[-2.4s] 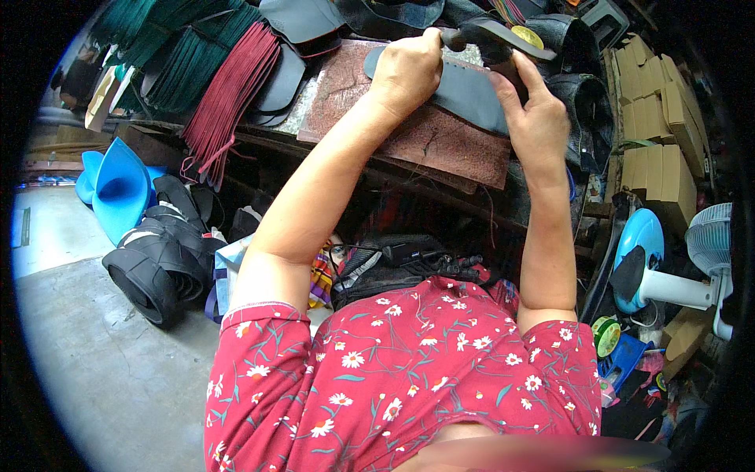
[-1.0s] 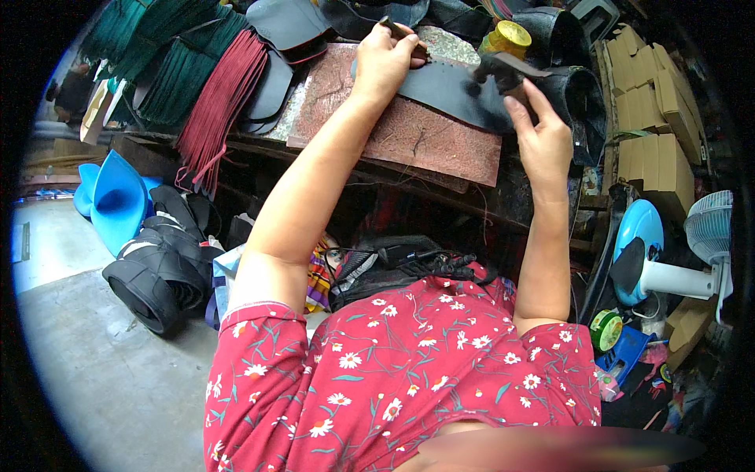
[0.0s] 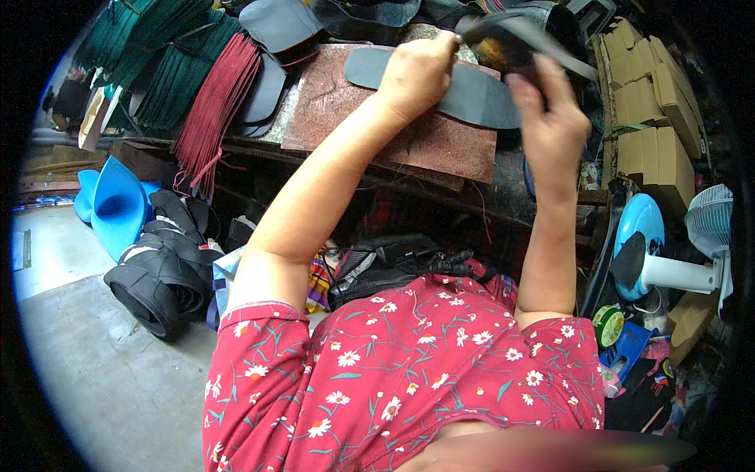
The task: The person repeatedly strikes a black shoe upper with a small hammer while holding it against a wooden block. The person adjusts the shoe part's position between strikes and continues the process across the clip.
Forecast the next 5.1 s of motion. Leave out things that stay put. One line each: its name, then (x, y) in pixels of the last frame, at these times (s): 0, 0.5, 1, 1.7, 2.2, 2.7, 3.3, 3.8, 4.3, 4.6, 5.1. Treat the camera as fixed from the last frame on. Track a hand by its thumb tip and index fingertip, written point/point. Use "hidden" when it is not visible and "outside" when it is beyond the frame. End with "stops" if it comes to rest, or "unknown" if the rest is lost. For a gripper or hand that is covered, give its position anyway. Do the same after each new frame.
small claw hammer with black-wrapped head: (510, 42) (495, 65) (543, 25) (492, 43) (502, 38) (586, 37) (496, 60) (495, 27) (574, 32) (508, 48) (499, 46)
small metal hole punch: (453, 41) (365, 22) (408, 34) (425, 36) (438, 38) (418, 32) (376, 26) (426, 36) (403, 30) (384, 31) (425, 36)
left hand: (448, 52)/(441, 42) (390, 31)/(383, 29) (414, 46)/(406, 36) (424, 48)/(418, 39) (434, 49)/(430, 36) (436, 47)/(423, 36) (397, 34)/(392, 32) (422, 49)/(412, 40) (421, 45)/(410, 37) (411, 37)/(405, 36) (433, 47)/(423, 38)
right hand: (525, 76)/(543, 54) (500, 88)/(514, 75) (523, 59)/(540, 33) (488, 75)/(505, 59) (514, 73)/(529, 51) (551, 68)/(563, 41) (501, 82)/(515, 70) (508, 63)/(521, 38) (547, 62)/(558, 34) (512, 72)/(528, 61) (500, 71)/(514, 59)

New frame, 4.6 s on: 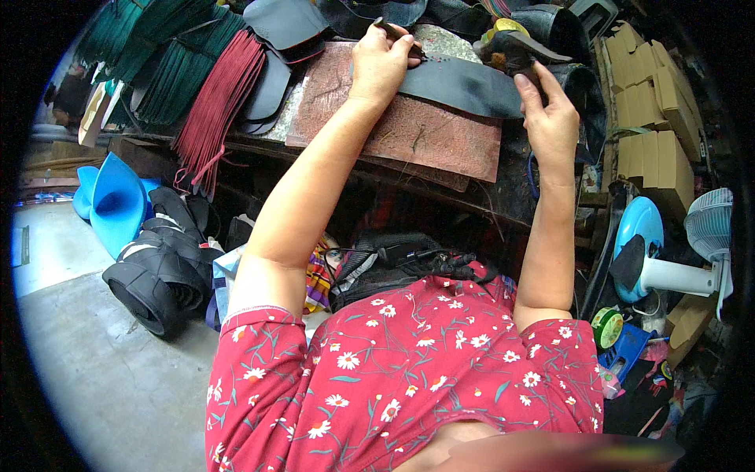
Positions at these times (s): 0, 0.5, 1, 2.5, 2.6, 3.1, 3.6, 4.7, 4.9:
small claw hammer with black-wrapped head: (513, 51) (505, 49) (527, 41) (536, 38) (566, 25) (481, 94) (460, 111) (512, 86) (598, 99)
small metal hole punch: (389, 31) (430, 36) (389, 31) (394, 32) (403, 32) (387, 21) hidden hidden hidden
black shoe sole piece with red underside: (448, 83) (448, 83) (448, 83) (448, 83) (448, 83) (427, 75) (423, 27) (284, 18) (284, 18)
left hand: (417, 38)/(411, 36) (439, 48)/(429, 38) (411, 42)/(402, 38) (412, 40)/(405, 36) (421, 44)/(411, 36) (399, 37)/(390, 30) (386, 44)/(360, 32) (249, 24)/(249, 22) (437, 104)/(436, 101)
right hand: (517, 74)/(533, 64) (506, 73)/(519, 61) (530, 70)/(539, 56) (532, 71)/(543, 56) (544, 71)/(554, 50) (488, 123)/(500, 105) (473, 136)/(484, 124) (516, 114)/(517, 103) (592, 123)/(578, 121)

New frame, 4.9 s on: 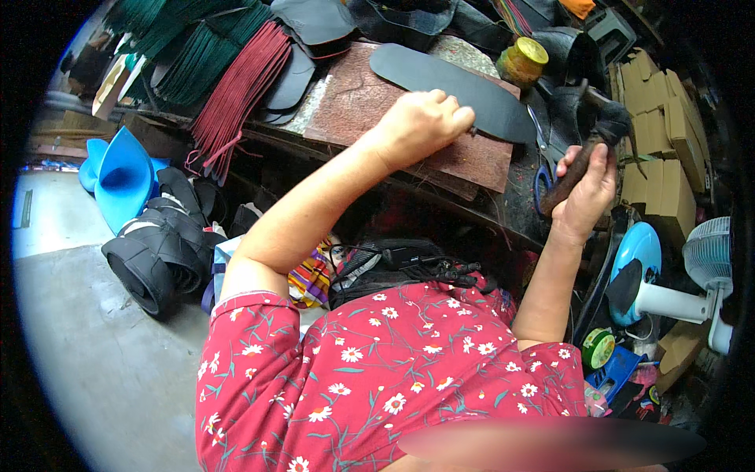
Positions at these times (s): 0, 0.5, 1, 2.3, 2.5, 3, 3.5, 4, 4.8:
small claw hammer with black-wrapped head: (608, 123) (522, 77) (508, 83) (516, 53) (540, 38) (530, 60) (530, 72) (537, 75) (540, 74)
small metal hole punch: hidden (411, 40) (395, 32) (411, 34) (450, 39) (424, 36) (427, 38) (427, 37) (479, 56)
left hand: (454, 113)/(454, 111) (452, 59)/(412, 47) (416, 40)/(411, 39) (430, 45)/(423, 42) (450, 52)/(444, 41) (441, 48)/(433, 42) (443, 46)/(438, 43) (448, 45)/(443, 44) (471, 67)/(468, 60)
right hand: (600, 144)/(587, 142) (529, 104)/(542, 91) (513, 105)/(526, 92) (521, 82)/(535, 65) (529, 73)/(542, 52) (529, 90)/(544, 74) (532, 98)/(547, 87) stops

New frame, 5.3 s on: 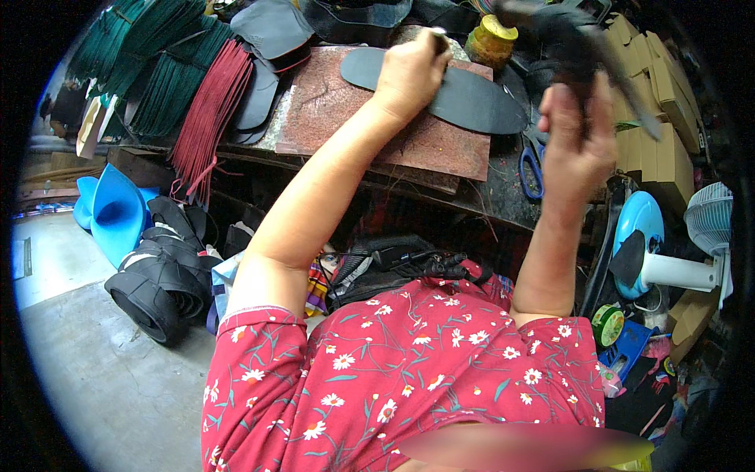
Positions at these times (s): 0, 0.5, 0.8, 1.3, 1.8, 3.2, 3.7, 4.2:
small claw hammer with black-wrapped head: (571, 50) (487, 64) (494, 51) (482, 54) (486, 39) (518, 60) (511, 49) (496, 60)
small metal hole punch: (439, 39) (354, 20) (371, 31) (366, 29) (430, 36) (395, 30) (437, 37) (369, 31)
left hand: (451, 55)/(436, 44) (380, 23)/(377, 21) (392, 37)/(386, 36) (394, 34)/(390, 34) (418, 48)/(415, 37) (423, 38)/(418, 37) (442, 49)/(434, 41) (390, 37)/(386, 35)
right hand: (539, 81)/(555, 57) (492, 87)/(506, 72) (500, 77)/(513, 61) (483, 79)/(498, 66) (487, 73)/(505, 56) (518, 85)/(532, 75) (508, 77)/(522, 64) (503, 79)/(516, 67)

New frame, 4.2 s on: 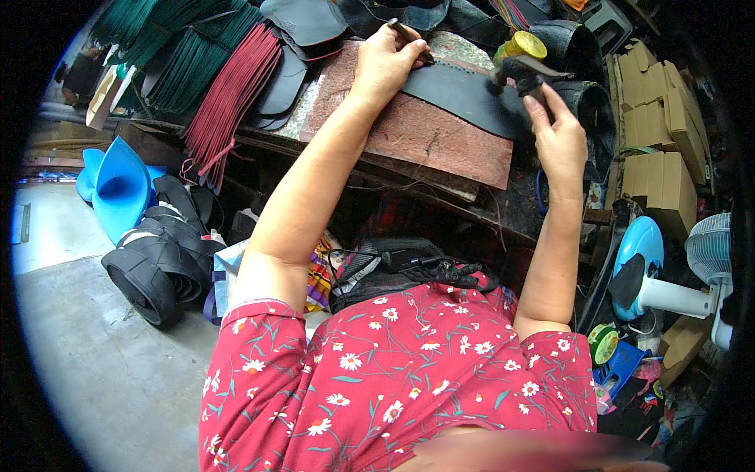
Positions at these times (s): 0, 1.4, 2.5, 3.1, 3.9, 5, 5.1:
small claw hammer with black-wrapped head: (524, 77) (568, 51) (528, 75) (601, 45) (542, 52) (524, 77) (528, 69)
small metal hole punch: (402, 32) (424, 35) (404, 23) (413, 34) (453, 46) (402, 27) (405, 31)
left hand: (422, 41)/(419, 38) (444, 44)/(438, 43) (433, 27)/(430, 28) (433, 45)/(427, 43) (458, 58)/(451, 47) (423, 35)/(419, 35) (426, 41)/(420, 41)
right hand: (529, 96)/(542, 85) (562, 89)/(571, 74) (528, 102)/(539, 90) (590, 90)/(596, 64) (533, 87)/(550, 64) (524, 100)/(537, 90) (526, 94)/(539, 83)

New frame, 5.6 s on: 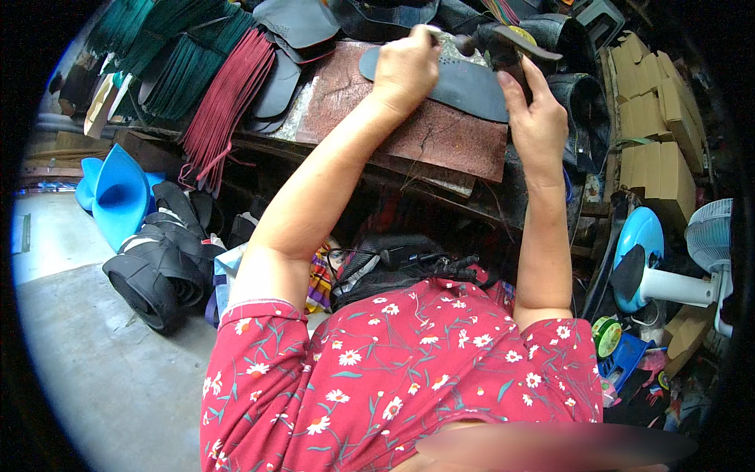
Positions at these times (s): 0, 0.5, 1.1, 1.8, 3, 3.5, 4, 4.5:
small claw hammer with black-wrapped head: (501, 45) (553, 39) (518, 59) (468, 98) (466, 106) stops
small metal hole punch: (433, 35) (439, 40) (400, 31) (357, 17) hidden hidden hidden hidden
black shoe sole piece with red underside: (455, 85) (455, 85) (455, 85) (427, 75) (306, 6) (299, 8) (310, 20) (302, 22)
left hand: (435, 45)/(428, 37) (450, 53)/(440, 41) (418, 40)/(413, 40) (377, 20)/(378, 23) (294, 27)/(267, 30) (288, 26)/(267, 15) (306, 11)/(277, 14) (184, 57)/(173, 55)
right hand: (498, 75)/(514, 58) (533, 72)/(545, 49) (521, 82)/(533, 70) (474, 130)/(486, 107) (477, 127)/(487, 112) stops

